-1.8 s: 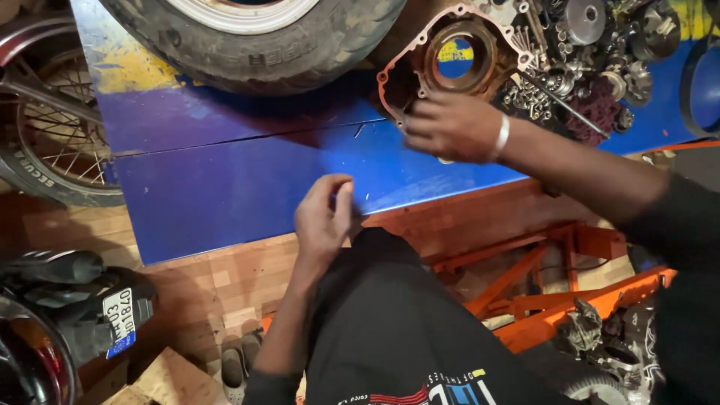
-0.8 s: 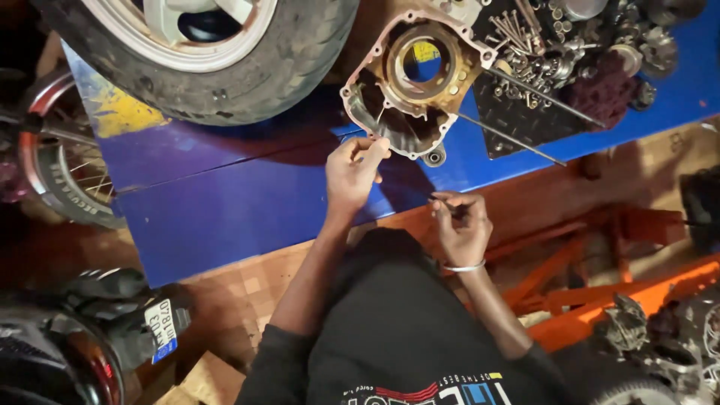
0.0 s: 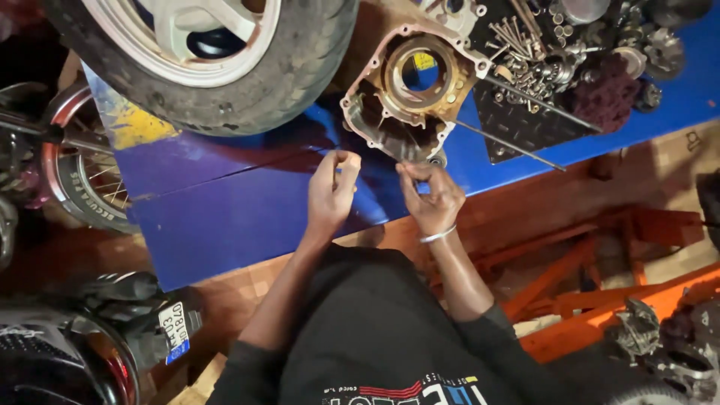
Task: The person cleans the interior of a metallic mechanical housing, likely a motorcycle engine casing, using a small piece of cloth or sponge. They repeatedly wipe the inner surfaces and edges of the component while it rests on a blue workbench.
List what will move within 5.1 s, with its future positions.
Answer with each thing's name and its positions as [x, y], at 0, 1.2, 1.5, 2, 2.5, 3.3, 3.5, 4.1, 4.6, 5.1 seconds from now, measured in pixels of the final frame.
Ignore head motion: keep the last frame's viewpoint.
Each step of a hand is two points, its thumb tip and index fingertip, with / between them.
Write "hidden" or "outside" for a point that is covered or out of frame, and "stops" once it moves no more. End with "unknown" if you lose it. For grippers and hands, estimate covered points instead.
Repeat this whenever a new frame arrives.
small flat metal scraper blade: [405, 159] [379, 154] [393, 157] [398, 145] [329, 118] [351, 150] [440, 178] [433, 177] [427, 177] [442, 174]
left hand: [355, 160]/[354, 162] [327, 165]/[333, 167] [330, 163]/[335, 165] [340, 148]/[347, 150] [294, 170]/[303, 163] [254, 192]/[263, 187] [239, 203]/[250, 199] [305, 180]/[313, 184] [337, 194]/[343, 197] [357, 196]/[361, 199]
right hand: [403, 164]/[413, 170] [383, 157]/[391, 168] [389, 163]/[397, 173] [405, 162]/[410, 145] [350, 126]/[334, 112] [376, 148]/[355, 138] [465, 188]/[441, 180] [439, 173]/[432, 163] [437, 193]/[435, 178] [446, 197]/[442, 178]

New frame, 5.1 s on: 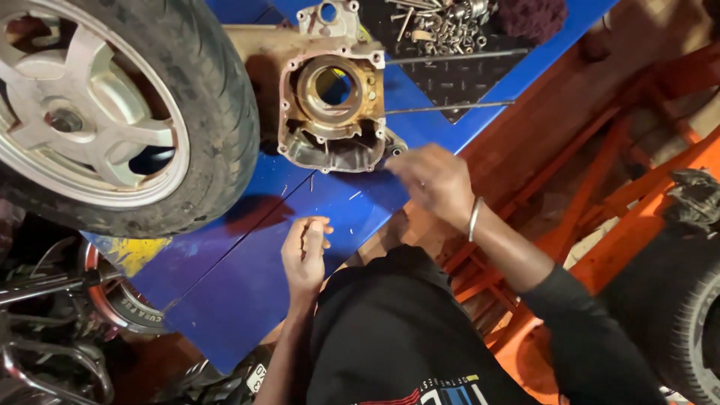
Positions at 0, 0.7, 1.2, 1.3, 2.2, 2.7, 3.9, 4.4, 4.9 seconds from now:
small flat metal scraper blade: [386, 164] [393, 158] [395, 146] [394, 147] [390, 167] [389, 161] [391, 167] [390, 168] [387, 161]
left hand: [319, 223]/[327, 222] [332, 220]/[341, 218] [336, 223]/[344, 220] [336, 222]/[344, 220] [333, 224]/[341, 223] [339, 222]/[347, 221] [348, 228]/[354, 225] [349, 227]/[354, 225] [337, 231]/[343, 228]
right hand: [402, 182]/[386, 169] [402, 151]/[396, 150] [398, 132]/[403, 129] [397, 130]/[401, 127] [392, 154]/[388, 150] [393, 151]/[388, 149] [391, 149]/[387, 141] [393, 152]/[388, 144] [391, 155]/[396, 135]

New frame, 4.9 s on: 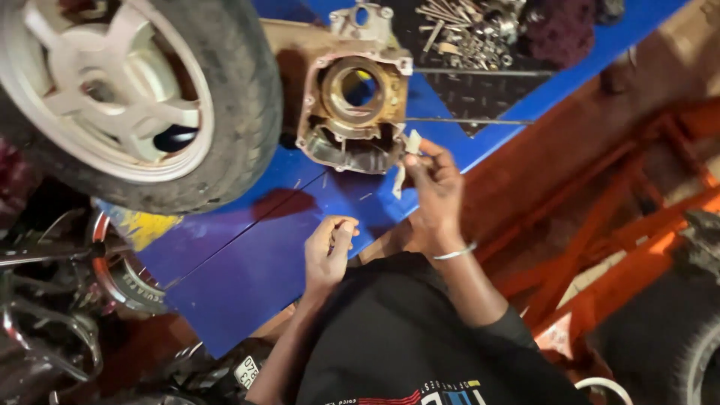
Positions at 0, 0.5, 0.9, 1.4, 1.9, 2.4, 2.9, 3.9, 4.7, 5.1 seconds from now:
small flat metal scraper blade: [406, 161] [388, 149] [378, 164] [357, 161] [336, 158] [317, 155] [314, 154] [315, 153] [319, 153] [313, 159]
left hand: [348, 224]/[353, 222] [313, 226]/[320, 223] [305, 228]/[313, 225] [296, 232]/[304, 229] [285, 240]/[293, 236] [271, 236]/[282, 232] [268, 235]/[278, 232] [274, 232]/[283, 230] [278, 233]/[288, 230] [285, 232]/[294, 228]
right hand: [412, 155]/[418, 137] [395, 167]/[384, 160] [373, 166]/[374, 166] [315, 180]/[314, 178] [283, 184]/[281, 175] [324, 162]/[331, 160] [315, 158]/[325, 161] [321, 159]/[329, 161] [325, 159]/[336, 159] [314, 161]/[323, 163]

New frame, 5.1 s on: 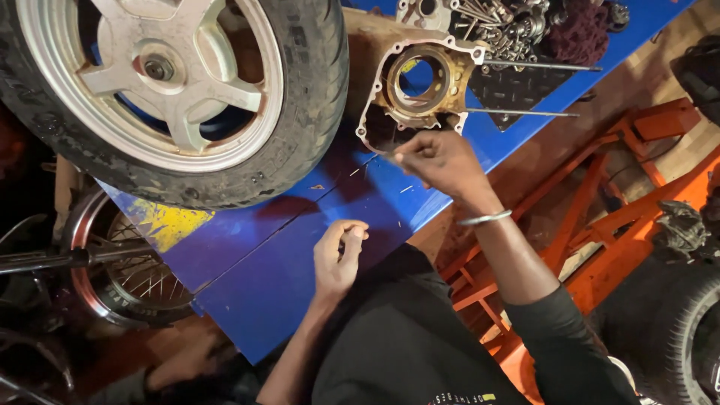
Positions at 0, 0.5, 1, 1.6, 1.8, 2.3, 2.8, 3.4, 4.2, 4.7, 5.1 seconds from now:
small flat metal scraper blade: [391, 155] [391, 149] [402, 144] hidden hidden hidden [396, 154] [394, 152] [387, 162] [400, 143] [388, 153]
right hand: [396, 156]/[398, 159] [399, 152]/[400, 155] [402, 150]/[402, 133] [395, 184]/[396, 176] [402, 163]/[399, 158] [373, 187]/[373, 176] [403, 157]/[402, 156] [403, 156]/[402, 154] [398, 154]/[394, 150] [405, 145]/[402, 142] [400, 153]/[399, 150]

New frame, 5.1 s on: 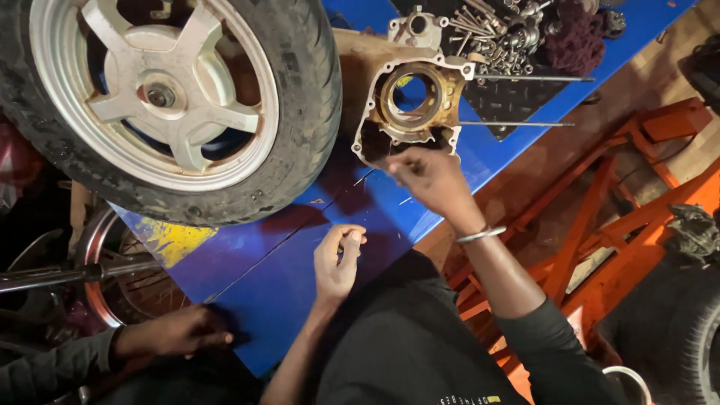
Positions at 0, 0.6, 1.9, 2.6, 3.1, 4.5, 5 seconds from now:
small flat metal scraper blade: [385, 164] [431, 73] [399, 75] hidden hidden hidden hidden
left hand: [357, 232]/[362, 230] [359, 228]/[364, 226] [356, 178]/[362, 177] [381, 184]/[385, 183] [378, 189]/[382, 187] [379, 194]/[382, 194] [357, 181]/[361, 181]
right hand: [397, 164]/[396, 161] [426, 82]/[427, 70] [411, 68]/[408, 62] [413, 77]/[390, 60] [426, 72]/[403, 61] [425, 81]/[399, 66] [404, 77]/[395, 50]

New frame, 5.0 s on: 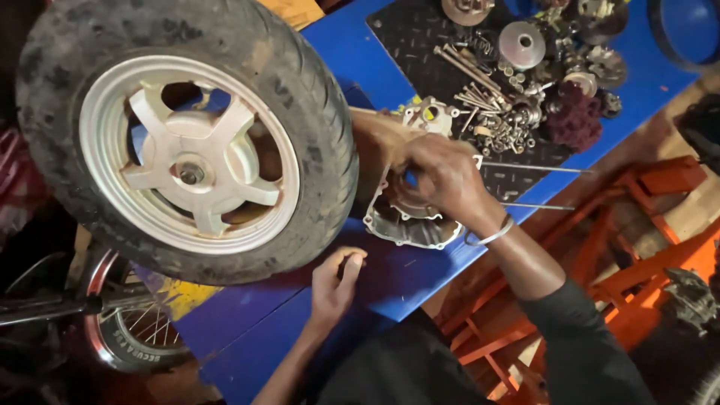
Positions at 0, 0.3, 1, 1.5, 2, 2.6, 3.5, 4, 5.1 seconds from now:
small flat metal scraper blade: hidden hidden [381, 186] [430, 167] [468, 221] [464, 234] [382, 205] [377, 206] [389, 194]
left hand: [357, 258]/[361, 255] [374, 258]/[377, 257] [382, 263]/[387, 261] [383, 254]/[383, 250] [378, 182]/[384, 168] [389, 186]/[394, 173] [347, 298]/[342, 300] [408, 281]/[402, 276] [406, 222]/[387, 228]
right hand: [407, 175]/[400, 155] [404, 173]/[387, 168] [407, 170]/[387, 169] [429, 162]/[430, 145] [468, 221]/[472, 208] [460, 234]/[461, 208] [382, 200]/[384, 185] [380, 196]/[383, 182] [396, 189]/[395, 178]

